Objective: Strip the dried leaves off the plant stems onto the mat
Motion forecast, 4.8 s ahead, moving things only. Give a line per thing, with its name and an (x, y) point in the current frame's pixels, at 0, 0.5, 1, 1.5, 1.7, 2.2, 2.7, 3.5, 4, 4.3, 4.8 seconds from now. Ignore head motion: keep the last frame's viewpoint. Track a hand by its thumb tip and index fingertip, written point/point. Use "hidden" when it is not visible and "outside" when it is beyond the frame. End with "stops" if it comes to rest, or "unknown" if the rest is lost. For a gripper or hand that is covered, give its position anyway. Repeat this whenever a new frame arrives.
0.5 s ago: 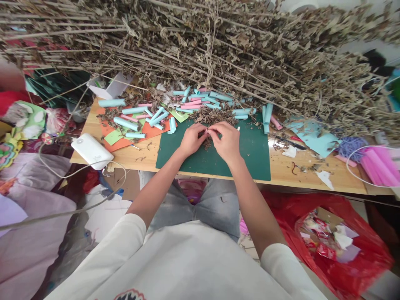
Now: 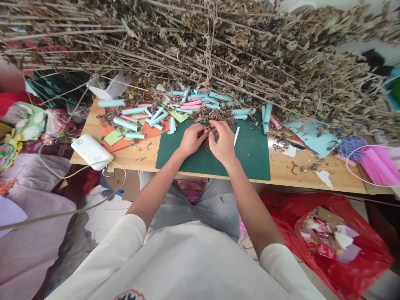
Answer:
right hand: (213, 133)/(208, 124) (211, 135)/(212, 122) (215, 138)/(211, 125) (214, 133)/(206, 130) (218, 132)/(212, 127) (212, 131)/(205, 128) (213, 134)/(206, 129) (213, 135)/(210, 136) (214, 127)/(212, 128) (210, 128)/(209, 128) (208, 133)/(206, 131)

